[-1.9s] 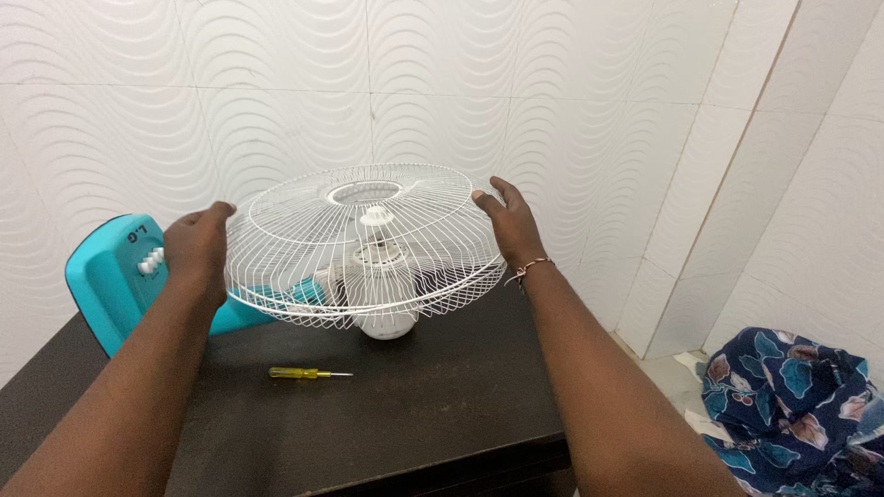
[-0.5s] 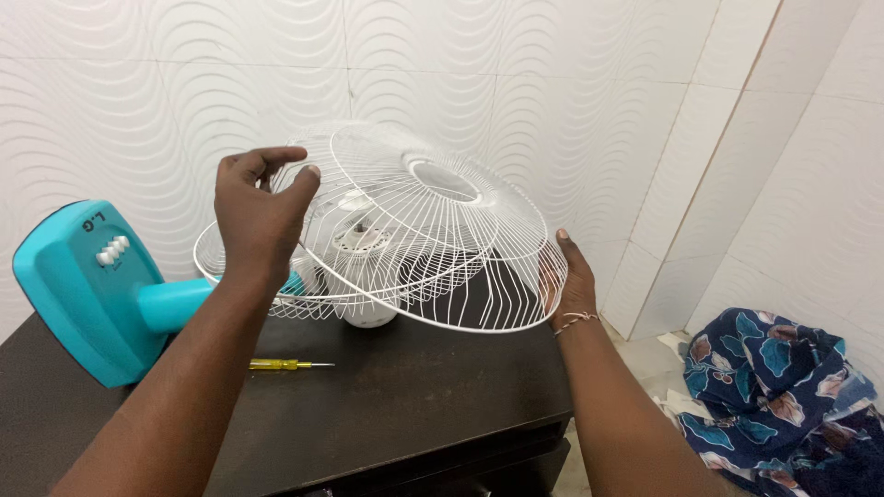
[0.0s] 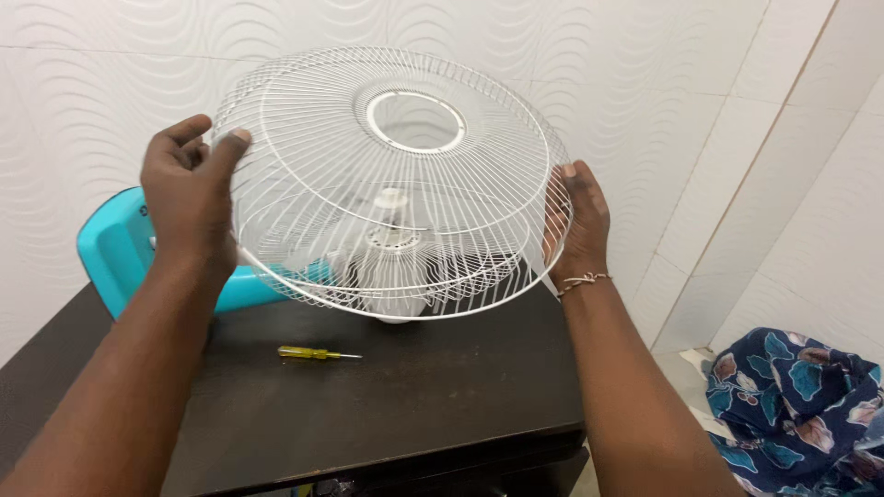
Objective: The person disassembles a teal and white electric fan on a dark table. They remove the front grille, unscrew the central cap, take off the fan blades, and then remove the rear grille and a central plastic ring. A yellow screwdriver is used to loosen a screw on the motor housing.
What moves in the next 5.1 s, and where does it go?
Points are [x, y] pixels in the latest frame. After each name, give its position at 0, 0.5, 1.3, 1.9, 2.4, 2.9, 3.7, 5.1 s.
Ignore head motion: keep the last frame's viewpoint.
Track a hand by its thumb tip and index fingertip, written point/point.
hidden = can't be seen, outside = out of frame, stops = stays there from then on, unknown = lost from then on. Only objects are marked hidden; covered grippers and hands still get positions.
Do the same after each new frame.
white wire front grille: [396, 177] [249, 170] outside outside outside outside [2, 346] outside
teal and white fan body: [315, 276] [315, 276] [315, 276] [315, 276] [315, 276] [320, 276] [336, 267] [335, 270]
left hand: [244, 137]/[209, 119] [28, 158]/[57, 182] outside outside outside outside outside outside
right hand: [568, 166]/[570, 160] [454, 137]/[480, 121] [193, 156]/[240, 152] [108, 282]/[162, 209] [47, 279]/[184, 205] [109, 287]/[165, 210] [142, 282]/[199, 211] [149, 284]/[203, 216]

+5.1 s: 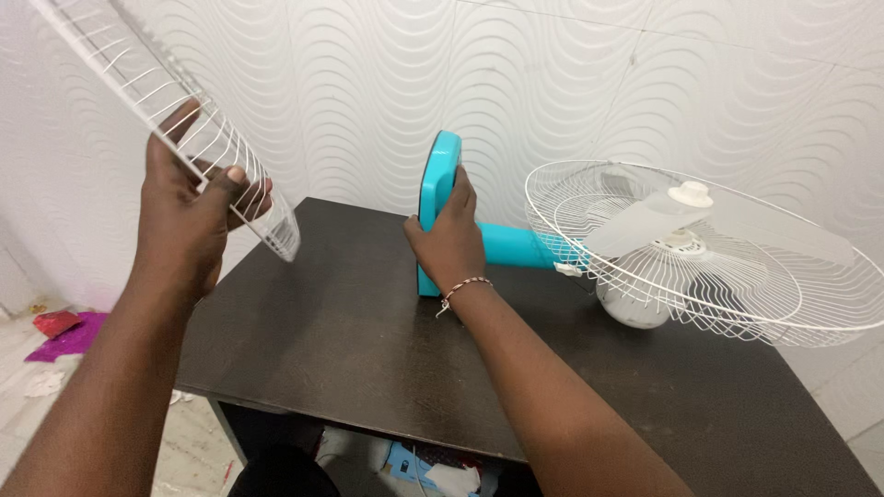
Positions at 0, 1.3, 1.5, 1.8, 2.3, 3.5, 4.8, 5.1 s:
white wire front grille: [173, 117] [293, 239] [289, 241] [290, 238] [406, 252] stops
white plastic blade cap: [691, 193] [691, 193] [691, 193] [691, 193] [691, 193] hidden [711, 193] [708, 196]
translucent fan blades: [682, 213] [682, 213] [682, 213] [682, 213] [682, 213] [665, 226] [687, 228] [683, 232]
left hand: [236, 170]/[189, 106] [313, 315]/[340, 298] [303, 324]/[339, 303] [324, 320]/[338, 283] [400, 244]/[396, 216] [659, 195]/[661, 168] [691, 221]/[671, 193] [687, 225]/[668, 196]
right hand: [412, 225]/[466, 170] [414, 222]/[473, 164] [414, 224]/[474, 166] [416, 224]/[474, 164] [450, 203]/[493, 140] [655, 209]/[689, 162] [669, 199]/[682, 199] [667, 203]/[683, 201]

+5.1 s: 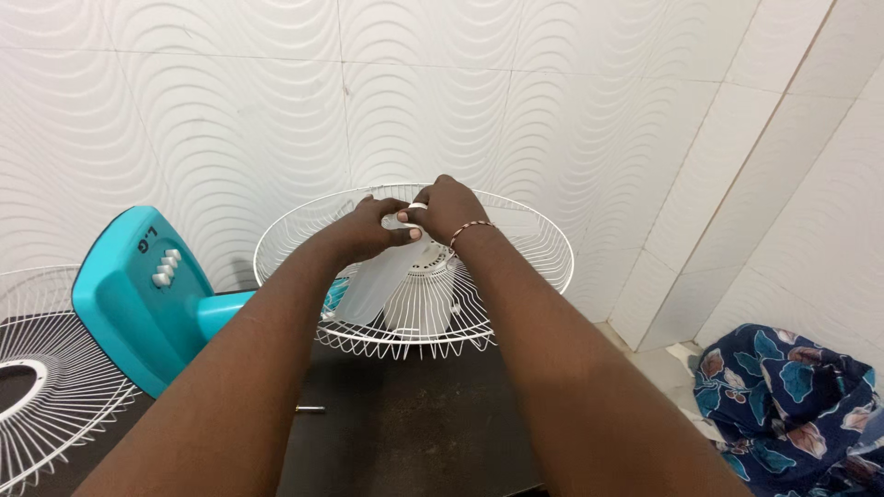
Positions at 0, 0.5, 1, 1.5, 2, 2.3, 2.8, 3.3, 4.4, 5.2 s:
translucent fan blades: [402, 248] [402, 246] [405, 245] [411, 233] [419, 235] [419, 233] [415, 232] [411, 253] [418, 240] [405, 233]
left hand: [419, 236]/[406, 209] [419, 235]/[404, 210] [422, 236]/[403, 210] [428, 242]/[408, 218] [423, 254]/[406, 210] [402, 259]/[405, 205] [382, 255]/[401, 209] [380, 247]/[395, 218] [439, 261]/[420, 211] [401, 270]/[392, 205]
right hand: [400, 218]/[420, 211] [405, 220]/[422, 214] [402, 209]/[437, 218] [409, 211]/[439, 221] [409, 203]/[437, 213] [407, 205]/[441, 215] [406, 207]/[442, 215] [423, 242]/[444, 226] [413, 200]/[429, 206] [403, 217]/[441, 223]

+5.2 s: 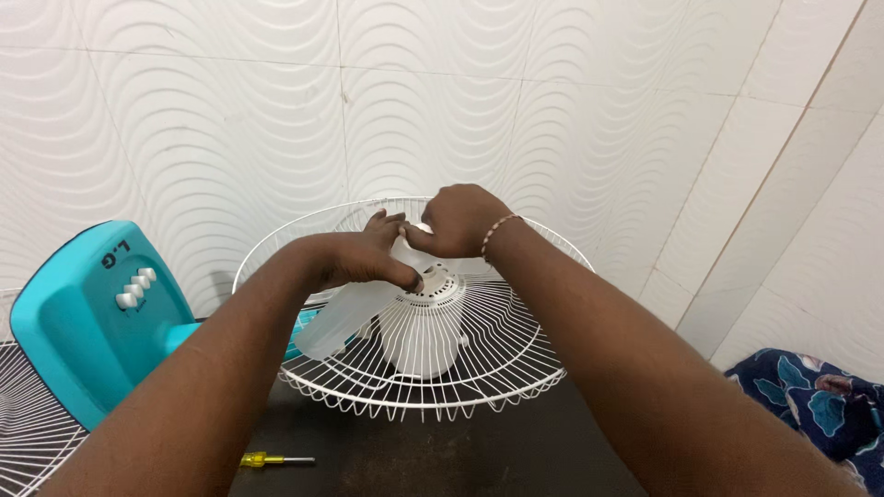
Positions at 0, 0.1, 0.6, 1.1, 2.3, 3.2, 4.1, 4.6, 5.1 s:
left hand: [407, 294]/[398, 221] [409, 294]/[394, 216] [406, 296]/[392, 211] [415, 289]/[396, 211] [414, 283]/[394, 209] [419, 286]/[397, 210] [415, 284]/[397, 203] [412, 281]/[391, 203] [411, 285]/[398, 208]
right hand: [410, 234]/[451, 241] [410, 237]/[444, 238] [406, 230]/[432, 233] [401, 222]/[437, 233] [410, 226]/[452, 233] [407, 221]/[452, 235] [403, 221]/[435, 230] [418, 235]/[414, 221] [402, 233]/[441, 228]

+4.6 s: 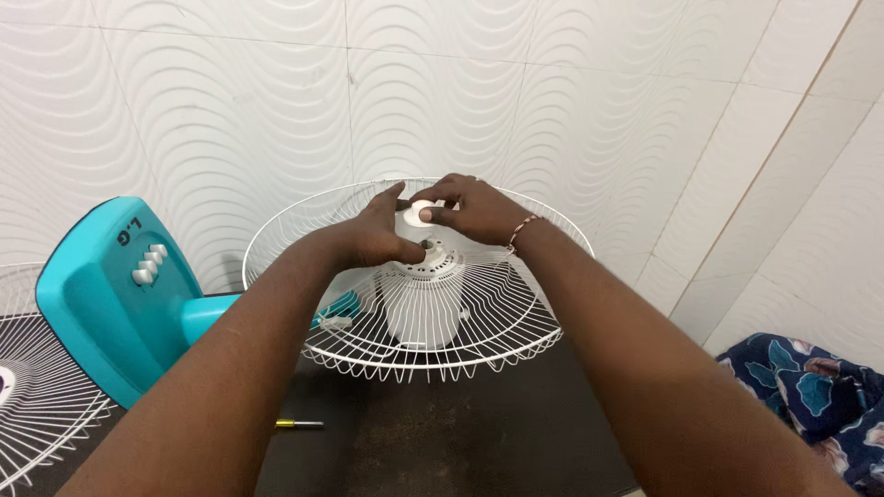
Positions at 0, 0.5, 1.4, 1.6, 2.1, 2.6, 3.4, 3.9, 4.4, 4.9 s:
left hand: [414, 262]/[394, 186] [413, 266]/[400, 191] [434, 256]/[404, 199] [433, 259]/[409, 197] [435, 260]/[406, 190] [435, 260]/[412, 197] [432, 257]/[405, 193] [433, 256]/[414, 193] [433, 260]/[410, 184] [430, 257]/[417, 184]
right hand: [421, 216]/[416, 204] [404, 215]/[442, 211] [421, 214]/[429, 195] [421, 229]/[436, 205] stops

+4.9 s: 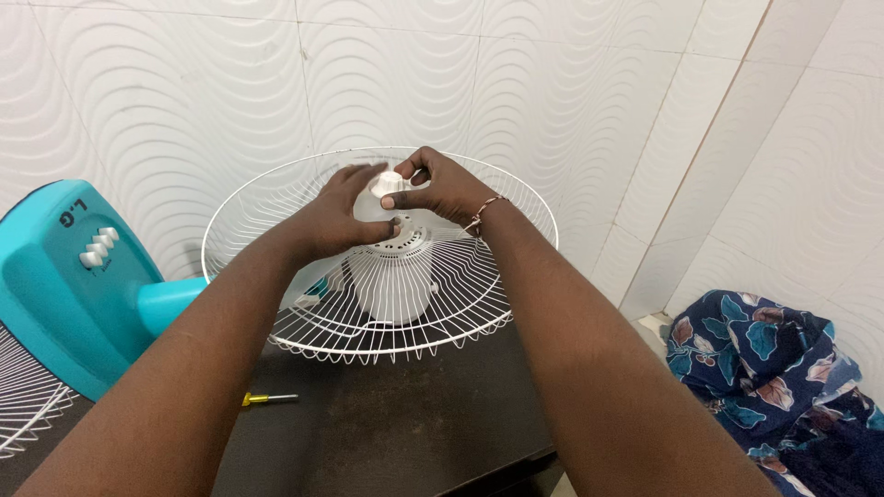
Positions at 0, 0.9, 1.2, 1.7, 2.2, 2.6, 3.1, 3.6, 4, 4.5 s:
white plastic blade cap: [389, 184] [393, 183] [394, 182] [393, 180] [392, 179] [348, 176] [110, 203] outside outside hidden
left hand: [395, 235]/[377, 161] [394, 205]/[394, 169] [397, 200]/[393, 169] [397, 203]/[401, 165] [386, 197]/[384, 165] [356, 195]/[346, 153] [145, 255]/[89, 175] outside outside outside
right hand: [385, 207]/[402, 177] [402, 181]/[392, 167] [413, 199]/[395, 167] [399, 207]/[400, 166] [395, 208]/[396, 165] [403, 211]/[393, 177] [395, 221]/[390, 178] [394, 225]/[396, 182] stops

